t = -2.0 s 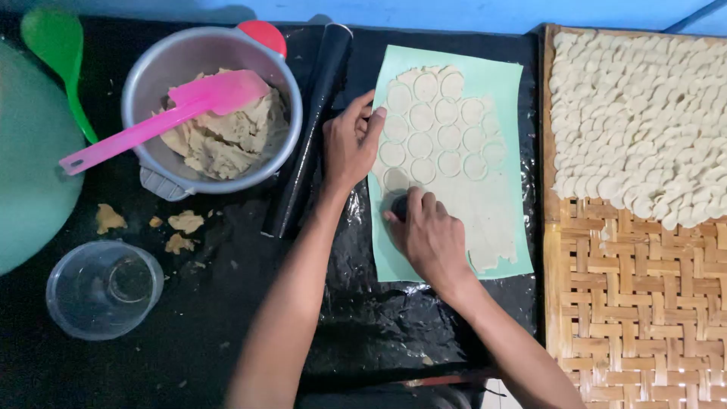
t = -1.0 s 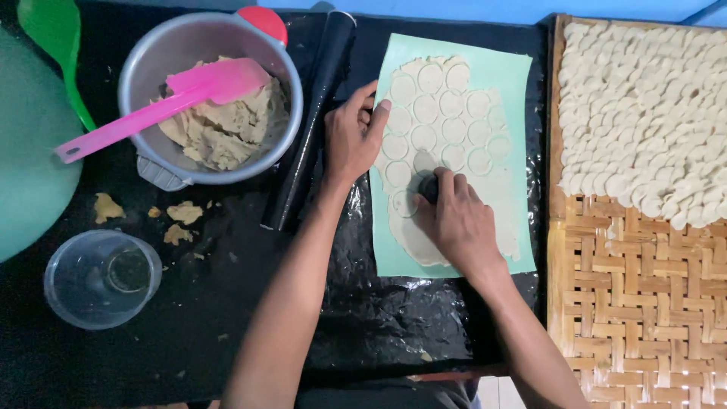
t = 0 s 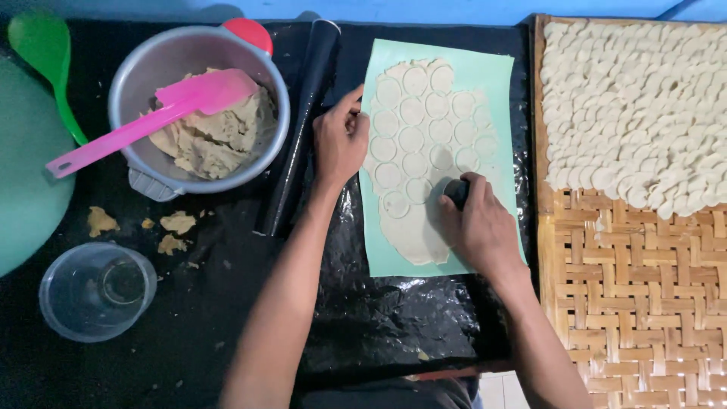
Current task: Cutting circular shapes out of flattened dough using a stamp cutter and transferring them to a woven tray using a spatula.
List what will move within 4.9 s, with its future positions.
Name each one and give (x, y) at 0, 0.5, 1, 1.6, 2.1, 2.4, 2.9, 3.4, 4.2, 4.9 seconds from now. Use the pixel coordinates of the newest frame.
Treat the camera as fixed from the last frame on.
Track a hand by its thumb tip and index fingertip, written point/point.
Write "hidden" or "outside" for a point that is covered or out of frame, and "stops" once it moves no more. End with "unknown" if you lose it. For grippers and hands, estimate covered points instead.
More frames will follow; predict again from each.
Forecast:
black round stamp cutter: (457, 191) (442, 176) (452, 179) (471, 181) (470, 183) (516, 196) (494, 179) (501, 193) (418, 230) (395, 209)
right hand: (441, 200)/(469, 177) (428, 177)/(457, 177) (438, 183)/(464, 172) (455, 184)/(487, 183) (458, 188)/(486, 183) (501, 198)/(530, 182) (480, 180)/(510, 180) (487, 194)/(510, 181) (406, 239)/(428, 210) (383, 219)/(406, 200)

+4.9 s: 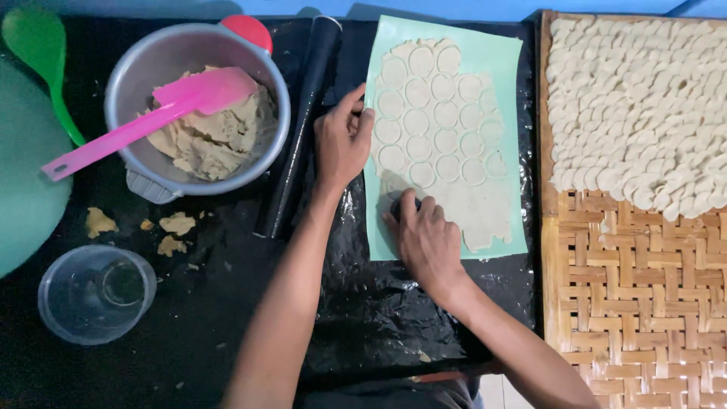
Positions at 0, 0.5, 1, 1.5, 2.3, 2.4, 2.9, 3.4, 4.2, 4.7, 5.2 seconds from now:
black round stamp cutter: (401, 208) (431, 199) (426, 191) (448, 224) (408, 228) (408, 226) (446, 219) (437, 216) (450, 190) (448, 191) (503, 211)
left hand: (369, 111)/(367, 86) (371, 115)/(369, 91) (364, 117)/(367, 87) (358, 115)/(353, 78) (360, 114)/(363, 86) (359, 114)/(362, 86) (361, 118)/(364, 88) (359, 116)/(362, 88) (357, 119)/(362, 90) (356, 111)/(358, 83) (359, 119)/(346, 76)
right hand: (388, 217)/(412, 199) (417, 209)/(442, 185) (413, 199)/(442, 185) (437, 232)/(459, 208) (397, 241)/(417, 218) (394, 239)/(417, 218) (432, 228)/(457, 208) (421, 225)/(446, 213) (434, 197)/(460, 185) (434, 195)/(464, 186) (489, 213)/(516, 198)

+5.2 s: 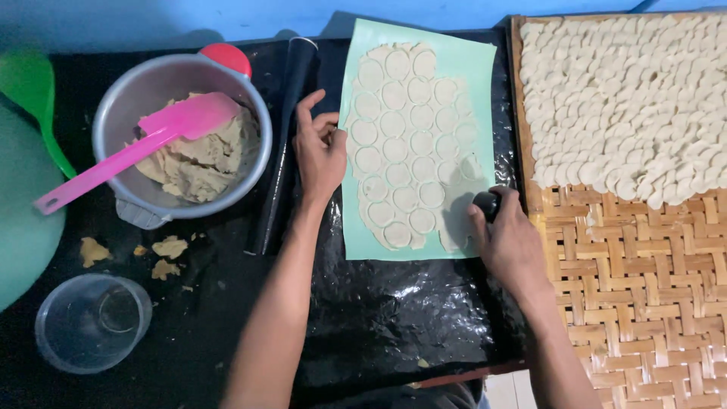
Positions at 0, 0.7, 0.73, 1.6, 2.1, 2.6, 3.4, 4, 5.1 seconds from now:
black round stamp cutter: (486, 204) (453, 196) (454, 195) (485, 199) (449, 224) (447, 224) (477, 229) (492, 216) (499, 168)
left hand: (339, 130)/(321, 92) (338, 132)/(332, 99) (338, 132)/(332, 99) (338, 131)/(335, 101) (339, 134)/(335, 105) (341, 136)/(339, 105) stops
right hand: (472, 208)/(498, 190) (442, 200)/(470, 191) (440, 200)/(468, 192) (471, 207)/(499, 190) (434, 233)/(460, 218) (435, 230)/(465, 222) (460, 230)/(491, 231) (479, 222)/(505, 219) (485, 164)/(513, 159)

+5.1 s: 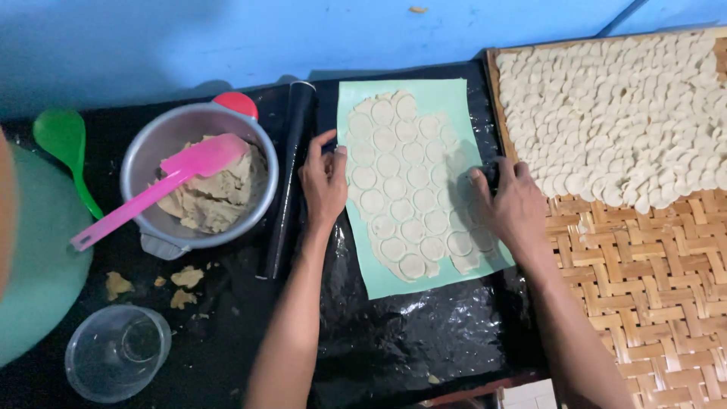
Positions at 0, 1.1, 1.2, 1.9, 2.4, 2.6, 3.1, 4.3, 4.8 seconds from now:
black round stamp cutter: (490, 176) (498, 126) (498, 126) (498, 126) (498, 126) (498, 126) (498, 126) (498, 126) hidden
pink spatula: (168, 184) (181, 184) (191, 192) (471, 236) (523, 249) (534, 256) (522, 252) (602, 238) (714, 178)
green mat with flattened dough: (417, 185) (417, 185) (417, 185) (417, 185) (417, 185) (417, 185) (417, 185) (424, 208) (432, 206)
round dough disc: (468, 192) (468, 192) (468, 192) (468, 192) (468, 192) (468, 192) hidden (592, 180) (726, 120)
round dough disc: (429, 127) (429, 127) (429, 127) (429, 127) (429, 127) (429, 127) (429, 127) (441, 148) (453, 144)
round dough disc: (407, 131) (407, 131) (407, 131) (407, 131) (407, 131) (407, 131) (407, 131) (419, 152) (426, 150)
round dough disc: (406, 107) (406, 107) (406, 107) (406, 107) (406, 107) (406, 107) (406, 107) (420, 130) (423, 122)
left hand: (342, 149)/(336, 136) (353, 152)/(345, 138) (354, 154)/(348, 139) (354, 160)/(349, 143) (359, 165)/(355, 147) (358, 166)/(355, 148) (358, 165)/(357, 148) (363, 188)/(364, 162) (362, 188)/(374, 167)
right hand: (474, 174)/(499, 166) (161, 201)/(175, 186) (167, 205)/(186, 192) (468, 254)/(472, 255) (519, 264)/(525, 256) (532, 267)/(541, 264) (523, 267)/(530, 263) (595, 255)/(588, 251) (707, 189)/(714, 180)

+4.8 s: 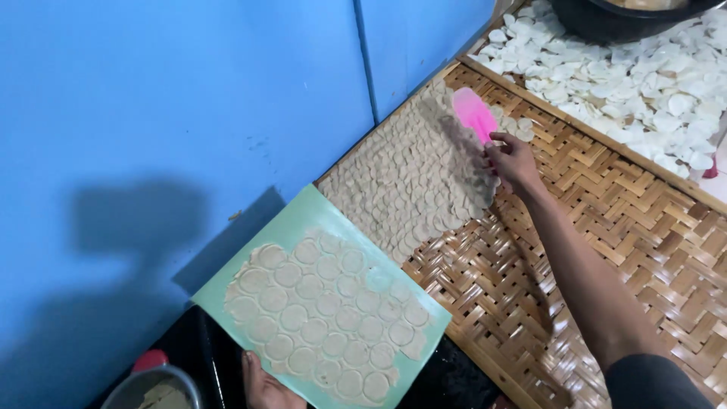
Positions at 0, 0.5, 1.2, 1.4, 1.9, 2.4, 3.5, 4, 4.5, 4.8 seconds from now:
pink spatula: (486, 134) (477, 97) (482, 95) (475, 110) (473, 242) (473, 251) (472, 230) (492, 121) (492, 104) (487, 104)
green mat with flattened dough: (324, 309) (395, 277) (408, 284) (411, 277) (416, 283) stops
round dough disc: (462, 97) (454, 70) hidden hidden hidden hidden hidden hidden hidden hidden
round dough disc: (307, 251) (390, 223) (405, 227) (411, 219) (416, 227) (417, 226) (427, 200) (464, 89) (461, 78) hidden
round dough disc: (289, 274) (371, 234) (386, 236) (391, 227) (396, 233) stops
round dough disc: (271, 257) (363, 218) (380, 219) (387, 210) (391, 216) stops
left hand: (248, 351)/(256, 321) (322, 288)/(332, 273) (332, 282)/(343, 269) (331, 272)/(344, 256) (335, 272)/(352, 255) stops
right hand: (488, 144)/(489, 134) (477, 104)/(481, 100) (484, 107)/(490, 99) (484, 133)/(484, 125) (481, 260)/(481, 246) (486, 268)/(483, 251) (490, 251)/(479, 252) (494, 135)/(499, 128) (489, 112)/(494, 111) (491, 116)/(493, 104)

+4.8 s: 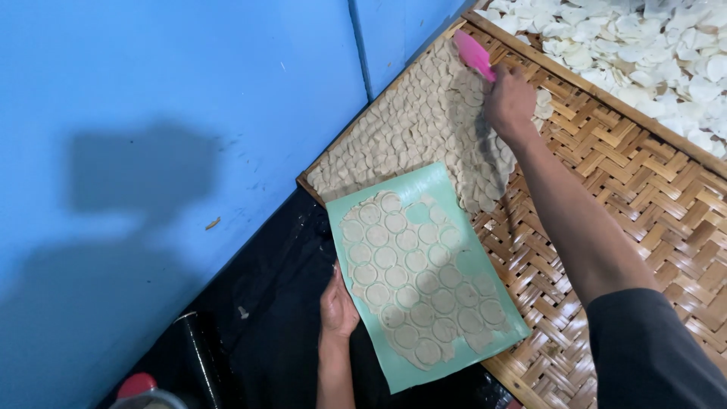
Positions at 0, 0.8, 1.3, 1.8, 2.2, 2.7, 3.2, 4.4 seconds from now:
pink spatula: (487, 72) (455, 245) (455, 244) (448, 242) (443, 244) (442, 247) (459, 219) (490, 83)
round dough disc: (395, 222) (395, 220) (394, 221) (395, 221) (395, 222) (392, 219) (416, 180) (455, 50)
right hand: (492, 85)/(494, 71) (470, 270)/(469, 251) (468, 265)/(468, 249) (462, 262)/(460, 246) (457, 260)/(455, 248) (457, 265)/(455, 253) (471, 239)/(465, 238) (489, 93)/(498, 80)

